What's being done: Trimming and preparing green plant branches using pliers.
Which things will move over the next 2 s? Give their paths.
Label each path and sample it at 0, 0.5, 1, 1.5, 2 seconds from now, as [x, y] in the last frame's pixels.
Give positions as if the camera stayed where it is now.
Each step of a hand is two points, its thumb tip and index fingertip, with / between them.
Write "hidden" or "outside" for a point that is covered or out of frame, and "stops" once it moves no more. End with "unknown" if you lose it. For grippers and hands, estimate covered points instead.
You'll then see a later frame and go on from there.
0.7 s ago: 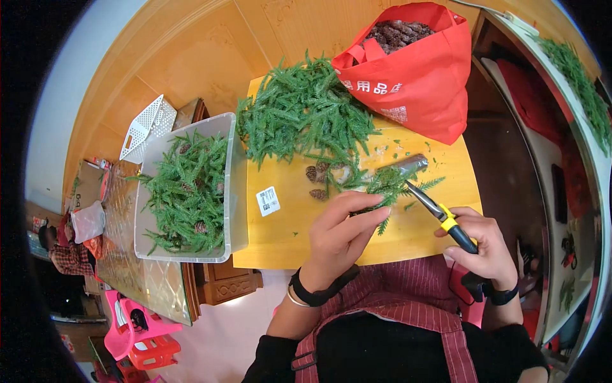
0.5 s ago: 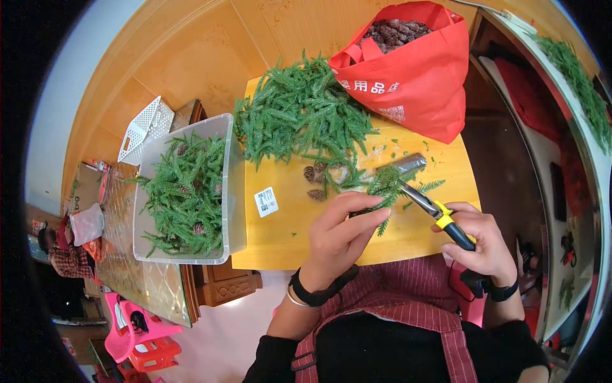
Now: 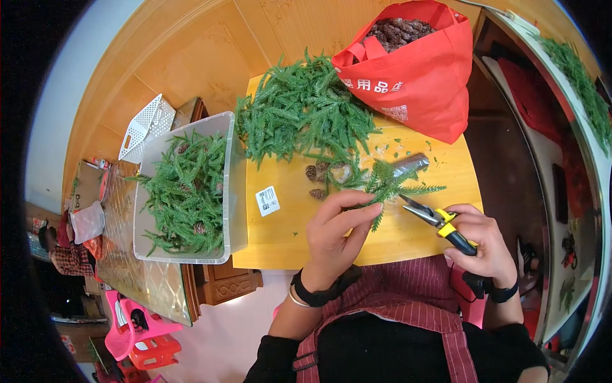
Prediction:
yellow and black pliers: [441, 221] [437, 221] [418, 213] [408, 212] [391, 222]
green pine sprig: [384, 190] [386, 193] [395, 196] [394, 196] [373, 223]
left hand: [370, 214]/[378, 209] [366, 213]/[369, 209] [379, 221]/[381, 222] [376, 224]/[383, 222] [364, 232]/[363, 223]
right hand: [447, 254]/[449, 239] [445, 249]/[452, 238] [436, 234]/[442, 225] [431, 240]/[436, 225] [409, 242]/[415, 235]

